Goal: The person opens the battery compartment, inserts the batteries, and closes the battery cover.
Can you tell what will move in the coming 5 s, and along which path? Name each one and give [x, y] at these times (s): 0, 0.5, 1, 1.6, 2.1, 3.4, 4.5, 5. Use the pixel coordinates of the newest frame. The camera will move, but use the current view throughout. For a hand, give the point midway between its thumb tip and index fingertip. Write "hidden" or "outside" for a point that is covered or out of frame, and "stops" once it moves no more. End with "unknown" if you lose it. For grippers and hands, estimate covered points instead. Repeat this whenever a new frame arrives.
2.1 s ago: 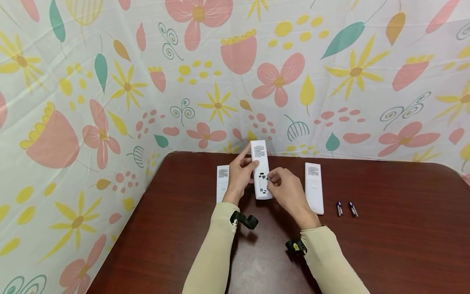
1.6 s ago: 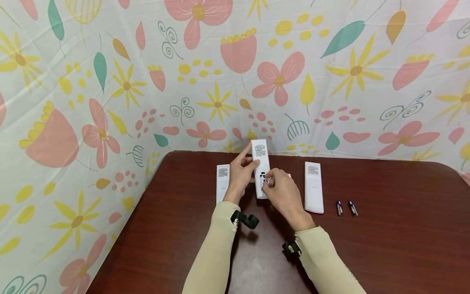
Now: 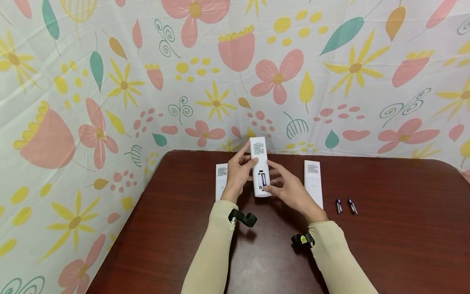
blue and silver battery: hidden hidden hidden hidden [293, 202] [289, 194] [281, 171] [274, 169]
right hand: [273, 174] [274, 173] [275, 173] [275, 173] [284, 179] [298, 199] [289, 173] [281, 170]

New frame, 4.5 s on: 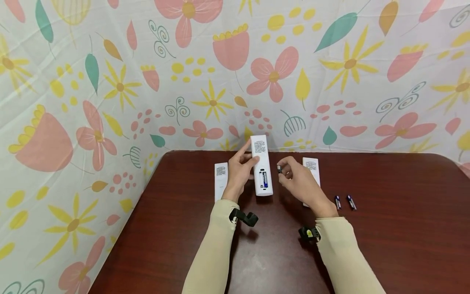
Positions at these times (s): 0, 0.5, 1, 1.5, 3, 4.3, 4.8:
blue and silver battery: [279, 169] [272, 167] [264, 172] [264, 176] [264, 180] [266, 183] [266, 185]
right hand: [287, 171] [279, 168] [272, 171] [271, 173] [277, 163] [280, 166] [279, 168]

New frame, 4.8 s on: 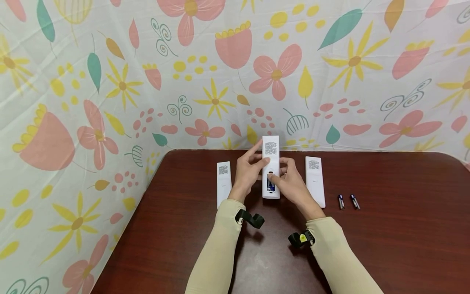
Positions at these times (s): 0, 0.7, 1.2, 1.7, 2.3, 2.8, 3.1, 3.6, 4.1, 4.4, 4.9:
white battery cover: hidden hidden [287, 175] [288, 177] [283, 176] [282, 179] [282, 179] [283, 183] [285, 181] [283, 176] [276, 175]
right hand: [282, 167] [281, 167] [293, 168] [294, 171] [294, 179] [293, 181] [293, 181] [290, 180] [291, 174] [290, 170] [286, 169]

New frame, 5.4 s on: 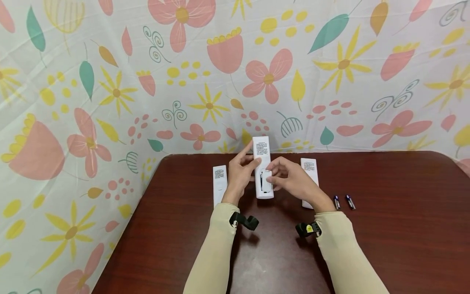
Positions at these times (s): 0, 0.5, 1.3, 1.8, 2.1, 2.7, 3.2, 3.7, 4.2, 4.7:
white remote control: [263, 167] [262, 167] [264, 167] [265, 167] [265, 168] [265, 173] [265, 180] [265, 182] stops
white battery cover: [267, 181] [265, 181] [266, 182] [266, 183] [267, 183] [268, 187] [267, 193] [266, 194] stops
left hand: [264, 149] [263, 149] [265, 149] [265, 149] [265, 150] [267, 155] [268, 161] [267, 166] [263, 166] [263, 168]
right hand: [275, 175] [273, 176] [276, 161] [276, 161] [276, 161] [277, 167] [276, 173] [275, 177] stops

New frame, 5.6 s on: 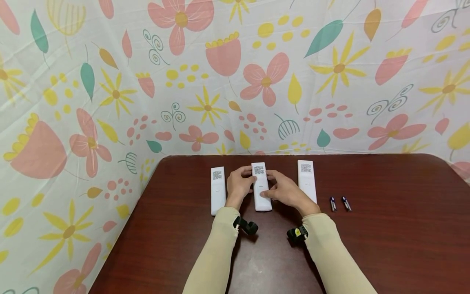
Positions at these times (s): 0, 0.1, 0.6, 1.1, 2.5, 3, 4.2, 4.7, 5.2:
white remote control: [307, 183] [307, 183] [307, 183] [307, 183] [307, 185] [306, 185] [301, 180] [297, 177] [295, 175]
white battery cover: [309, 192] [309, 192] [309, 192] hidden [308, 197] [307, 197] [303, 193] [300, 190] [297, 189]
left hand: [263, 172] [263, 171] [262, 169] [271, 165] [307, 171] [308, 174] [302, 162] [297, 158] [294, 155]
right hand: [271, 182] [271, 182] [272, 181] [280, 178] [316, 181] [316, 182] [310, 178] [306, 183] [305, 184]

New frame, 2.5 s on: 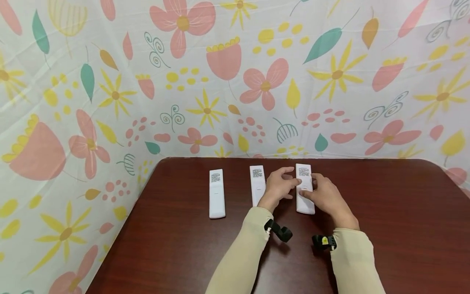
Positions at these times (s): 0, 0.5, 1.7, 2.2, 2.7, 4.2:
white remote control: [305, 189] [304, 188] [299, 183] [295, 180] stops
white battery cover: [305, 200] [305, 200] [301, 196] [298, 193] stops
left hand: [305, 174] [306, 177] [300, 165] [295, 161] stops
right hand: [314, 184] [313, 185] [307, 181] [304, 186] stops

